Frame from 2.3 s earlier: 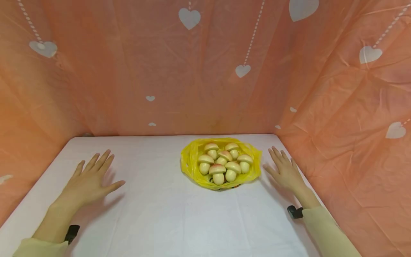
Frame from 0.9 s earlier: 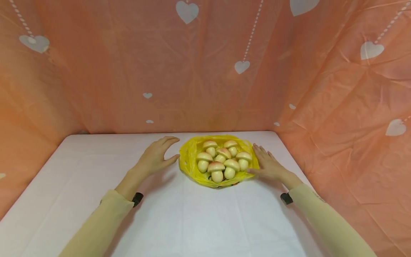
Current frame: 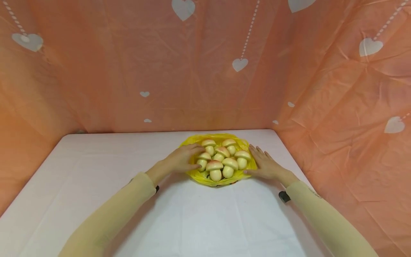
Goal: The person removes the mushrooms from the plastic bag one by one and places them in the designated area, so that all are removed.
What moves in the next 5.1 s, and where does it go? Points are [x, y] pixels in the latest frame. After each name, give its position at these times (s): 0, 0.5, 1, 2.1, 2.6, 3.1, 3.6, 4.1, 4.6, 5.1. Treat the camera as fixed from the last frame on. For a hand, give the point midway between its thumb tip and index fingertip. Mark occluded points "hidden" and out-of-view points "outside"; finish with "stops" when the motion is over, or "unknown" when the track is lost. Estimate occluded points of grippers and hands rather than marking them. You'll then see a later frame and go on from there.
cream toy mushroom: [203, 160] [203, 161] [204, 161] [182, 149] [160, 148] [137, 152] [111, 155] [92, 159] stops
left hand: [201, 159] [203, 162] [203, 161] [181, 151] [158, 151] [136, 153] [111, 158] [91, 161] [87, 159] [88, 158]

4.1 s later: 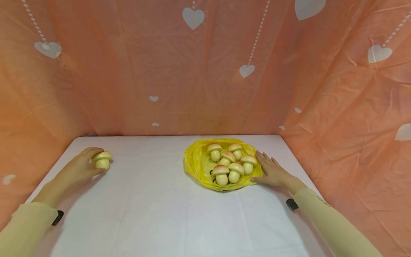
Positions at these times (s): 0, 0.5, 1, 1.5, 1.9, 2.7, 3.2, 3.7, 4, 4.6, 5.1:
cream toy mushroom: [103, 160] [100, 160] [100, 160] [99, 160] [96, 160] stops
left hand: [101, 162] [98, 160] [98, 159] [97, 159] [97, 159] [102, 150] [131, 147] [166, 146] [183, 146] [214, 158] [221, 172]

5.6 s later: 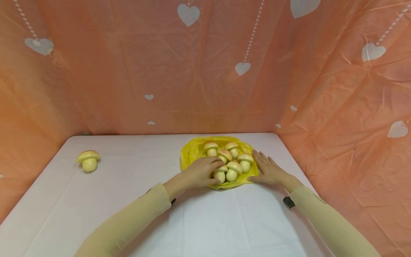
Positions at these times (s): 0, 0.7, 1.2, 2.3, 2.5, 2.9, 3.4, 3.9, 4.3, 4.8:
cream toy mushroom: [220, 173] [219, 173] [218, 171] [197, 146] [189, 143] [174, 144] [151, 149] [133, 151] [120, 153] [112, 157]
left hand: [221, 173] [221, 173] [219, 171] [197, 147] [189, 144] [173, 145] [149, 149] [132, 152] [122, 153] [112, 158]

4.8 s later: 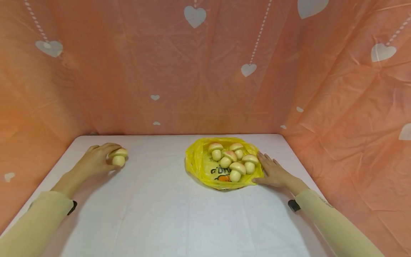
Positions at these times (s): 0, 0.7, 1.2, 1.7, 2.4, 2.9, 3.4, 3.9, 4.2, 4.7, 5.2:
left hand: [118, 158] [114, 158] [115, 156] [129, 144] [171, 141] [200, 143] [223, 149] [235, 162] [236, 169] [238, 173] [237, 173]

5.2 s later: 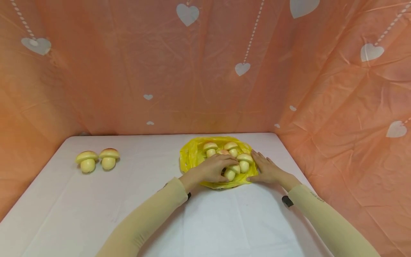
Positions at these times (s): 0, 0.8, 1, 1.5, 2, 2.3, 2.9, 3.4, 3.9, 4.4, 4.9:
cream toy mushroom: [231, 171] [233, 167] [232, 164] [220, 150] [198, 145] [182, 145] [154, 147] [139, 152] [133, 155] [130, 157] [129, 158]
left hand: [232, 172] [233, 168] [231, 164] [218, 152] [195, 146] [180, 146] [150, 148] [137, 152] [132, 156] [128, 158] [127, 158]

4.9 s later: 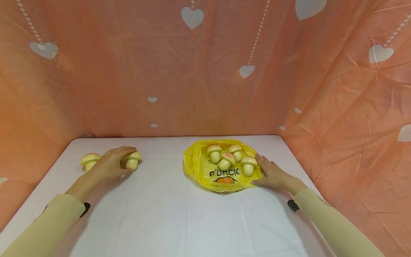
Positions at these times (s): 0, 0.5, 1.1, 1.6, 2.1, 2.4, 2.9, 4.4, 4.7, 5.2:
left hand: [131, 161] [132, 160] [154, 150] [183, 148] [208, 151] [220, 151] [227, 157] [226, 162] [226, 162] [221, 158]

